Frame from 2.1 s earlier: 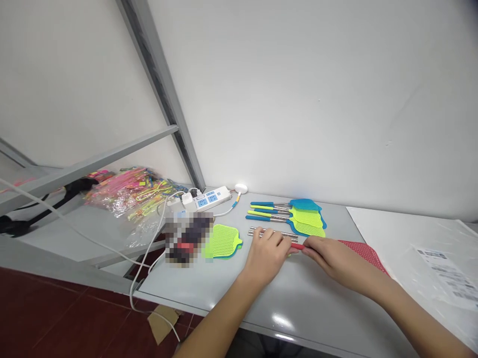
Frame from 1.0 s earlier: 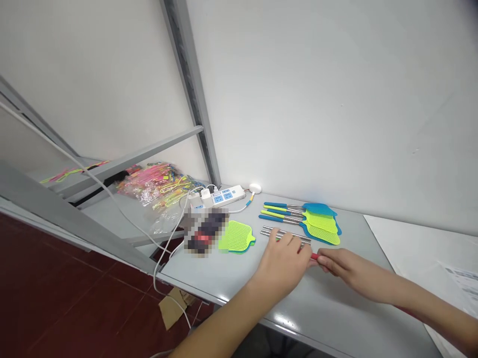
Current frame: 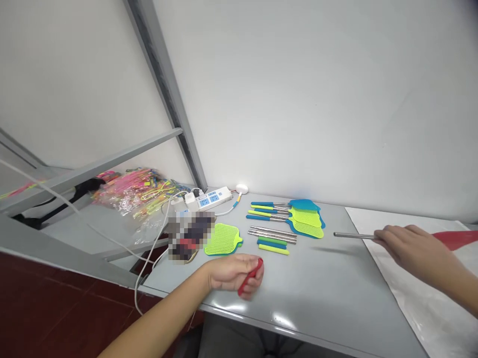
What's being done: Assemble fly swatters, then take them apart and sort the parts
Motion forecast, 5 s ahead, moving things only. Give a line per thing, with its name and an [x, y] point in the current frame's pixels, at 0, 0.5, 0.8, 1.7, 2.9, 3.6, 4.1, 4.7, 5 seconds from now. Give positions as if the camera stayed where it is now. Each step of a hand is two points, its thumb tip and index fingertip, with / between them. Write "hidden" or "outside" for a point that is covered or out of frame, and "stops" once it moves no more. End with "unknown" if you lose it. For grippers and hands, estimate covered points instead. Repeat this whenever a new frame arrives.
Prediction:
red swatter head: [457, 240] [395, 254] [371, 255] [349, 263] [345, 268] [350, 266] [330, 263] [328, 274] [346, 280]
red handle grip: [250, 277] [282, 264] [279, 257] [277, 252] [275, 252] stops
metal rod: [357, 236] [325, 274] [308, 277] [294, 284] [286, 275] [289, 278] [281, 268] [240, 271] [240, 275]
left hand: [266, 258]/[258, 277] [276, 267]/[282, 265] [267, 257]/[273, 256] [269, 253]/[267, 239] [260, 253]/[263, 236] [281, 282]/[278, 285] [271, 270]/[268, 276] [290, 273]/[287, 282] [301, 277]/[294, 291]
right hand: [371, 241]/[372, 240] [351, 269]/[335, 264] [335, 272]/[317, 267] [295, 266]/[296, 251] [294, 258]/[292, 248] [300, 271]/[292, 251] [331, 257]/[325, 253] [335, 274]/[332, 273] [360, 279]/[349, 276]

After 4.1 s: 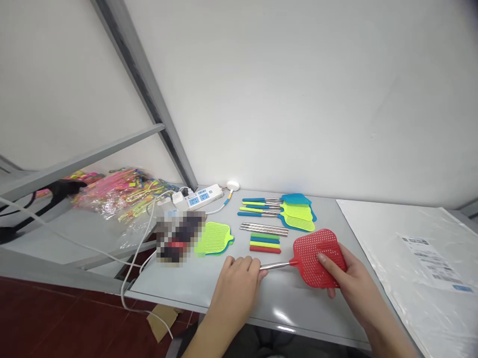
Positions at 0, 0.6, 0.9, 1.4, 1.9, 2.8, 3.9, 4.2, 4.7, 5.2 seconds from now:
red swatter head: [319, 259] [317, 271] [334, 276] [318, 263] [324, 260] [384, 243] [206, 250] [202, 247] [208, 240] [207, 243]
metal rod: [270, 266] [228, 273] [227, 278] [222, 275] [214, 274] hidden [195, 302] [194, 320] [167, 304] [175, 303]
left hand: [261, 269]/[258, 275] [279, 272]/[276, 281] [289, 276]/[282, 290] [284, 270]/[280, 276] [276, 267]/[273, 278] [226, 236]/[228, 254] [158, 258]/[187, 242] [197, 257]/[202, 263] [131, 289]/[157, 282] [143, 283]/[154, 290]
right hand: [319, 253]/[314, 249] [324, 270]/[320, 269] [347, 274]/[336, 272] [358, 250]/[340, 233] [346, 280]/[340, 284] [392, 249]/[384, 243] [235, 258]/[211, 260] [223, 272]/[205, 243] [211, 258]/[213, 223] [213, 260]/[212, 230]

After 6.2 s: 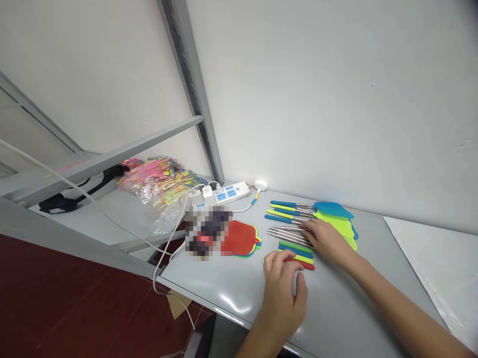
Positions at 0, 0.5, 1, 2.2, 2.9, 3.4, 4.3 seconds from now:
lime green swatter head: [341, 230] [341, 230] [341, 230] [369, 235] [418, 285] outside outside
lime green handle grip: [280, 213] [280, 213] [280, 213] [287, 210] [338, 227] [358, 272] [279, 288]
metal rod: [302, 219] [302, 219] hidden [309, 219] hidden hidden [404, 247]
left hand: [297, 277]/[307, 271] [306, 280]/[314, 269] [316, 282]/[317, 262] [328, 269]/[312, 238] [351, 233]/[329, 227] [349, 268]/[341, 262] [298, 275]/[281, 298]
right hand: [304, 229]/[299, 230] [302, 230]/[297, 234] [305, 222]/[301, 225] [319, 222]/[319, 229] [354, 245]/[362, 262] [366, 278]/[357, 289] [419, 261]/[420, 264]

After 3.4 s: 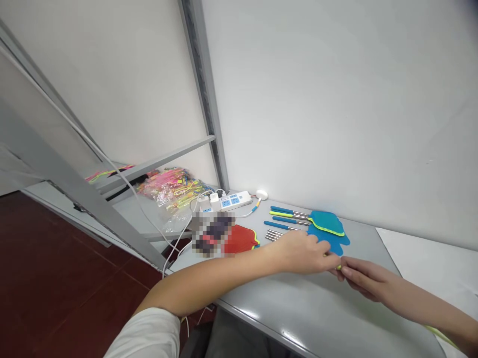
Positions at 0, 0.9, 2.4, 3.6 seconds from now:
lime green swatter head: [441, 335] outside [402, 299] [372, 282]
lime green handle grip: [338, 266] [269, 279] [290, 271] [288, 269]
metal rod: hidden [382, 249] [321, 299] [310, 276]
left hand: [331, 263]/[326, 259] [287, 265]/[272, 285] [283, 263]/[287, 263] [292, 276]/[294, 279]
right hand: [344, 269]/[340, 282] [393, 260]/[396, 264] [350, 303]/[334, 296] [374, 289]/[383, 273]

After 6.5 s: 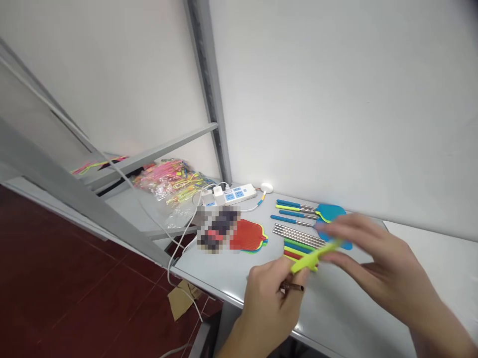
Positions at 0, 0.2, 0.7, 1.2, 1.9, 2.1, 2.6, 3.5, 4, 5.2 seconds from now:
lime green swatter head: [315, 257] [283, 240] [254, 228] [242, 236] stops
metal rod: [292, 287] [269, 274] [222, 266] [213, 265] [257, 257] [282, 262] [300, 224] [297, 228] stops
blue handle grip: [282, 219] [282, 219] [282, 219] [282, 219] [282, 219] [282, 219] [282, 219] [282, 219] [282, 219] [292, 203]
blue swatter head with rod: [334, 238] [334, 238] [334, 238] [334, 238] [334, 238] [334, 238] hidden hidden hidden [346, 220]
left hand: [303, 274]/[300, 291] [283, 261]/[284, 277] [197, 238]/[212, 241] [172, 251]/[200, 254] [228, 236]/[239, 245] [257, 236]/[274, 245] [312, 270]/[321, 263] [311, 269]/[318, 253] [310, 268]/[316, 251] [330, 254]/[315, 232]
right hand: [327, 253]/[315, 227] [275, 259]/[292, 200] [254, 244]/[255, 206] [244, 251]/[242, 222] [276, 264]/[273, 273] [306, 273]/[300, 280] [322, 228]/[317, 231] [319, 229]/[310, 232] [315, 222]/[311, 228] [319, 215]/[321, 220]

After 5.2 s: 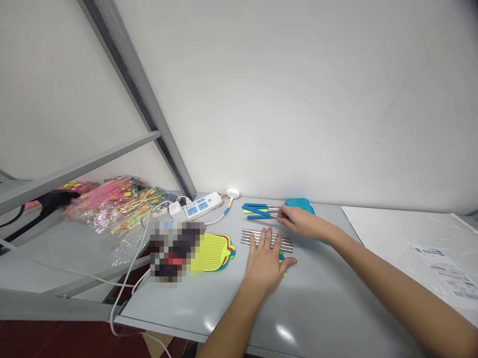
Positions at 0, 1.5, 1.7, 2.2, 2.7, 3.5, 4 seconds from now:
blue handle grip: [256, 210] [333, 194] [329, 201] [256, 288] hidden hidden [270, 287]
blue swatter head with rod: [306, 219] [315, 252] [334, 269] [358, 298] [367, 288] [373, 271] hidden
left hand: [296, 257]/[282, 234] [280, 244]/[276, 230] [265, 237]/[268, 226] [243, 281]/[245, 291] [296, 272]/[283, 277] [288, 294]/[267, 294] [263, 276]/[269, 276]
right hand: [281, 218]/[284, 223] [312, 212]/[317, 231] [315, 220]/[322, 239] [281, 301]/[293, 304] [295, 285]/[296, 296] [316, 276]/[313, 289] [364, 278]/[357, 272]

